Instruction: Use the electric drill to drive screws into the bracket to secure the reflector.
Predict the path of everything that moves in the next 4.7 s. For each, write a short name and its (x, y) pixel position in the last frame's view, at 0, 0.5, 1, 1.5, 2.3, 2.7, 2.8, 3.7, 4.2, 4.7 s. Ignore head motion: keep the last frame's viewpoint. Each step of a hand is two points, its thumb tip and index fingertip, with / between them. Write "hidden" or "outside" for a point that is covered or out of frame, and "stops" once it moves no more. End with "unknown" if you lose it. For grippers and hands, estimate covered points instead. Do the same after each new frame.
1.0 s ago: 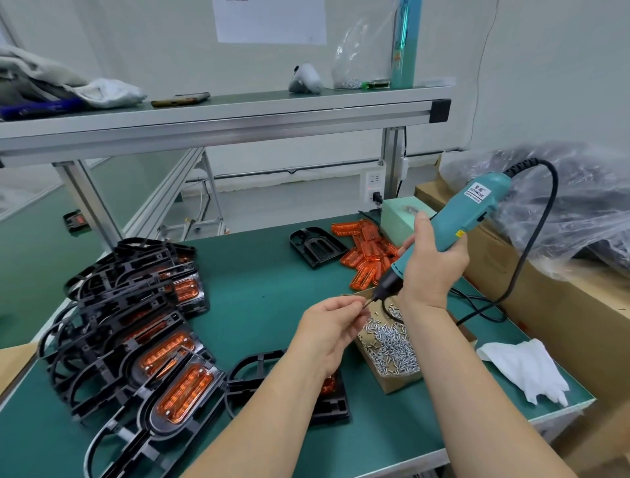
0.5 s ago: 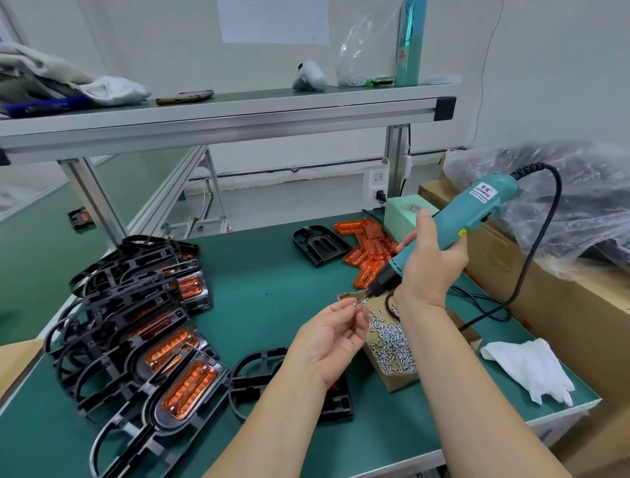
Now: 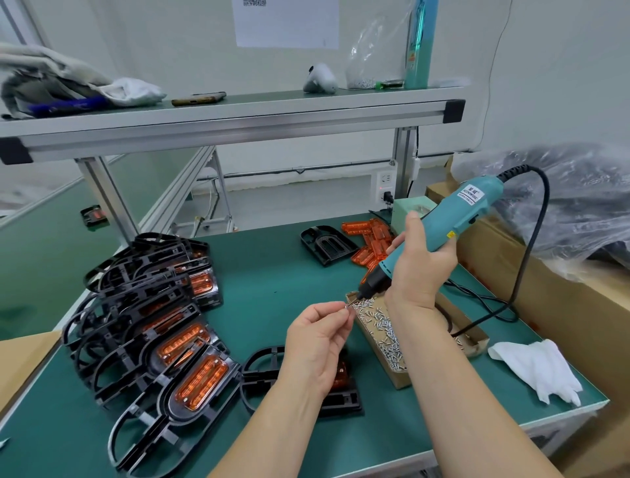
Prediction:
teal electric screwdriver: (433, 231) (409, 237) (363, 230) (301, 262) (269, 278) (268, 281) (276, 275) (403, 284) (395, 286) (395, 287)
black bracket with orange reflector: (333, 382) (333, 382) (333, 382) (292, 386) (287, 387) (286, 388) (286, 386) (297, 377) (302, 364) (273, 365)
small silver screw: (349, 306) (333, 316) (312, 329) hidden hidden hidden hidden hidden hidden hidden
left hand: (348, 315)/(346, 308) (334, 326)/(329, 317) (291, 331)/(288, 296) (307, 415)/(292, 331) (308, 413)/(298, 344) (306, 414)/(297, 346) (306, 414)/(296, 346) (312, 409)/(291, 333) (333, 397)/(299, 314) (308, 387)/(269, 311)
right hand: (412, 213)/(419, 222) (386, 221)/(395, 232) (338, 222)/(350, 233) (276, 262)/(286, 264) (246, 292)/(262, 292) (248, 296)/(263, 299) (254, 292)/(268, 294) (386, 274)/(410, 281) (397, 274)/(414, 272) (403, 274)/(409, 263)

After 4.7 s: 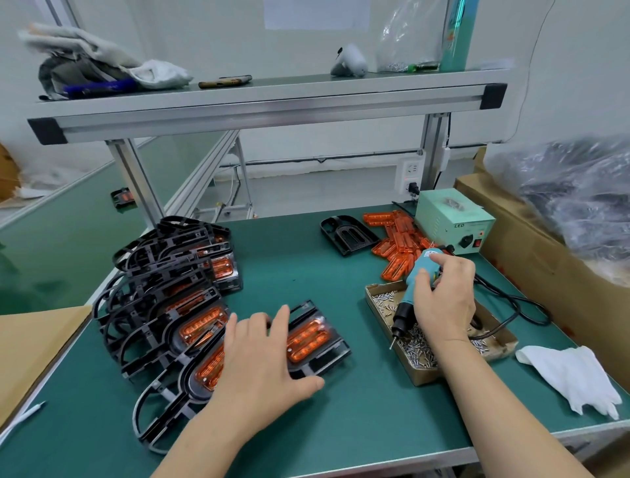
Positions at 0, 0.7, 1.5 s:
black bracket with orange reflector: (291, 352) (211, 357) (227, 379)
left hand: (325, 377)/(289, 299) (218, 430)/(216, 343) (269, 428)/(242, 364)
right hand: (427, 268)/(434, 257) (425, 271)/(431, 258) (375, 297)/(373, 276)

